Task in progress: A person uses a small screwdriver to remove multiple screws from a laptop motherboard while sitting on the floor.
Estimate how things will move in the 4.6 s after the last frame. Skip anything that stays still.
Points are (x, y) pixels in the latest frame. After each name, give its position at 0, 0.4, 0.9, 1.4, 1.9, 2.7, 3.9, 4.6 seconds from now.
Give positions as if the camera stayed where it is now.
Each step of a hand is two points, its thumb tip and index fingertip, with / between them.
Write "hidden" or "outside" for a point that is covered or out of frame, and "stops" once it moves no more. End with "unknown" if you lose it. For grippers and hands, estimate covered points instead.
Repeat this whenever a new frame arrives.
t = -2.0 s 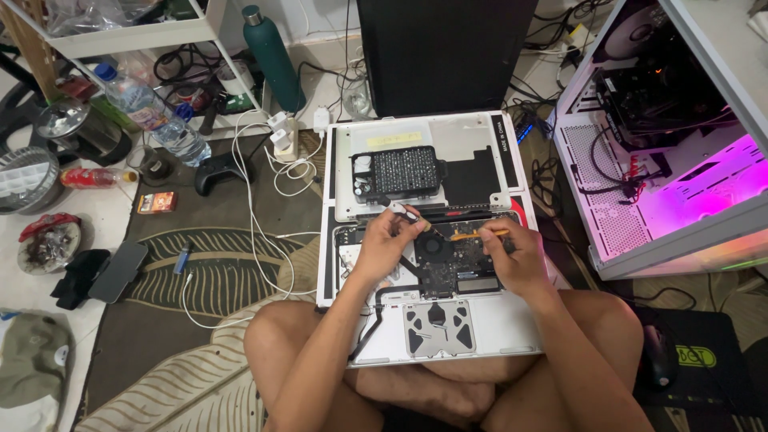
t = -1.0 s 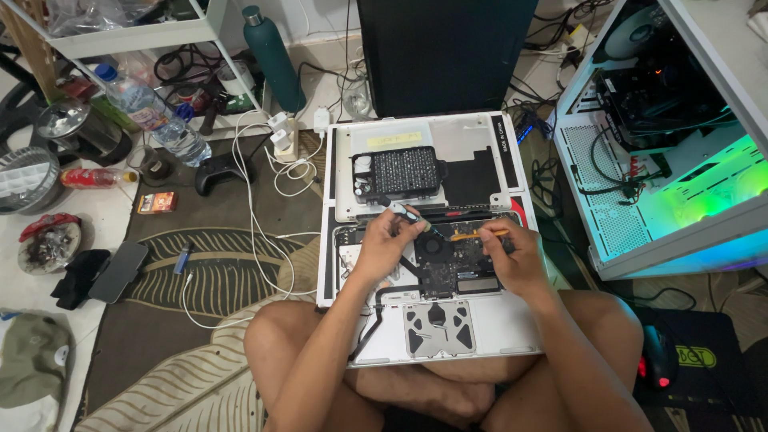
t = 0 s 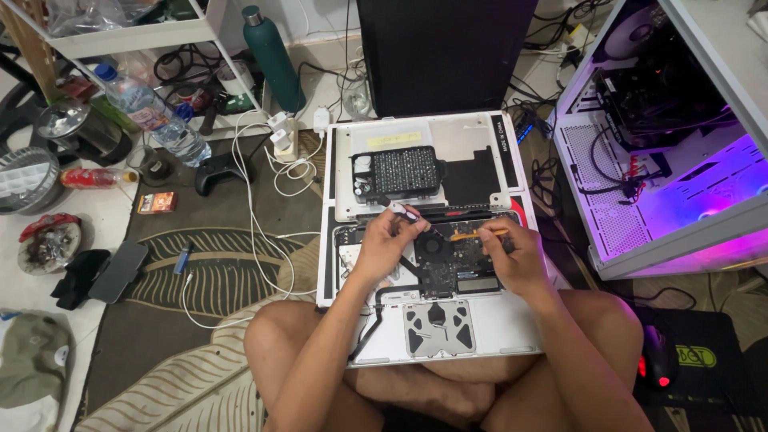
small orange-handled brush: (475, 235) (476, 235) (475, 234) (478, 234) (456, 221) (463, 225) (461, 241) (464, 243)
black ribbon cable with silver bracket: (401, 210) (401, 210) (401, 209) (404, 209) (412, 189) (390, 201) stops
right hand: (482, 232)/(479, 238) (483, 231)/(479, 237) (482, 231)/(477, 238) (485, 231)/(482, 236) (452, 227)/(453, 225) (476, 214)/(471, 225) (461, 242)/(466, 244) (464, 245)/(468, 246)

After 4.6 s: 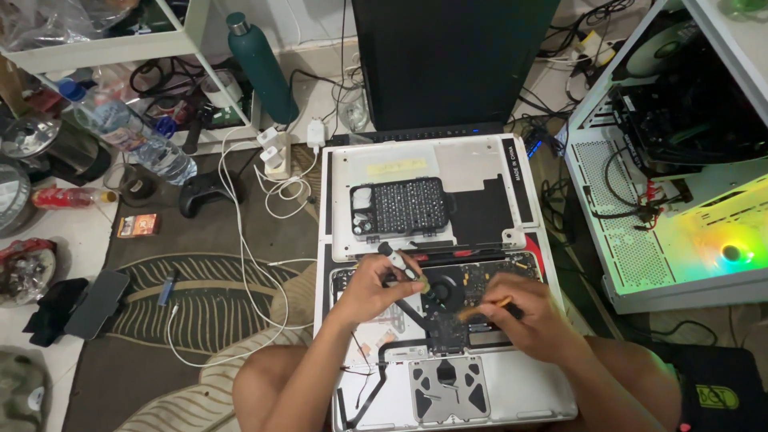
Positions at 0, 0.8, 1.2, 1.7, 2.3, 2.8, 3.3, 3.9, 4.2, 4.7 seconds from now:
small orange-handled brush: (482, 308) (496, 302) (499, 295) (503, 299) (494, 285) (498, 291) (501, 293) (502, 292) (500, 285) (502, 281)
right hand: (483, 310)/(488, 312) (493, 287)/(500, 305) (493, 283)/(499, 301) (499, 280)/(505, 296) (492, 277)/(498, 291) (495, 279)/(502, 293) (495, 279)/(503, 292) (498, 276)/(504, 292) stops

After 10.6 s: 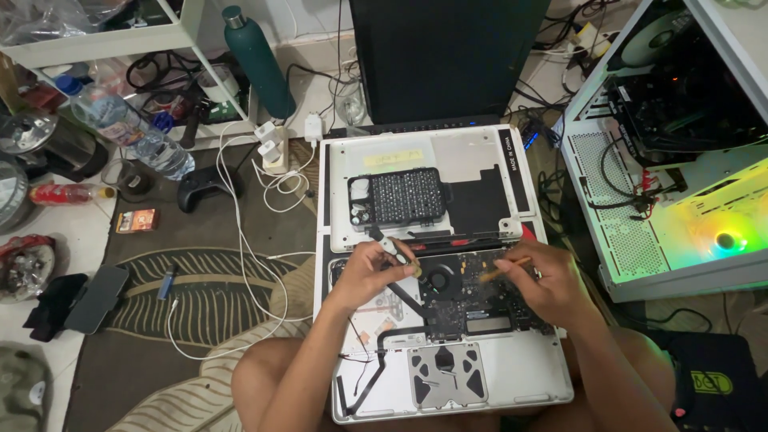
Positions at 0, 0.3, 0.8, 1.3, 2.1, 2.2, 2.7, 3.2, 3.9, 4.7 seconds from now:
small orange-handled brush: (502, 270) (500, 278) (498, 275) (492, 271) (490, 277) (493, 284) (498, 274) (501, 265) (496, 276) hidden
black ribbon cable with silver bracket: (388, 246) (388, 246) (387, 246) (387, 246) (392, 250) (392, 251) (402, 253) (413, 245) stops
left hand: (416, 275)/(414, 260) (416, 276)/(414, 260) (415, 276)/(414, 260) (413, 275)/(412, 259) (420, 278)/(417, 262) (420, 279)/(418, 261) (431, 281)/(428, 266) (441, 274)/(437, 260) (430, 256)/(424, 250) (432, 258)/(425, 251)
right hand: (499, 262)/(504, 272) (495, 265)/(500, 276) (491, 267)/(492, 276) (492, 268)/(494, 277) (491, 271)/(490, 280) (493, 272)/(494, 282) (502, 274)/(498, 278) (507, 267)/(494, 266) (500, 267)/(497, 276) (534, 246)/(533, 260)

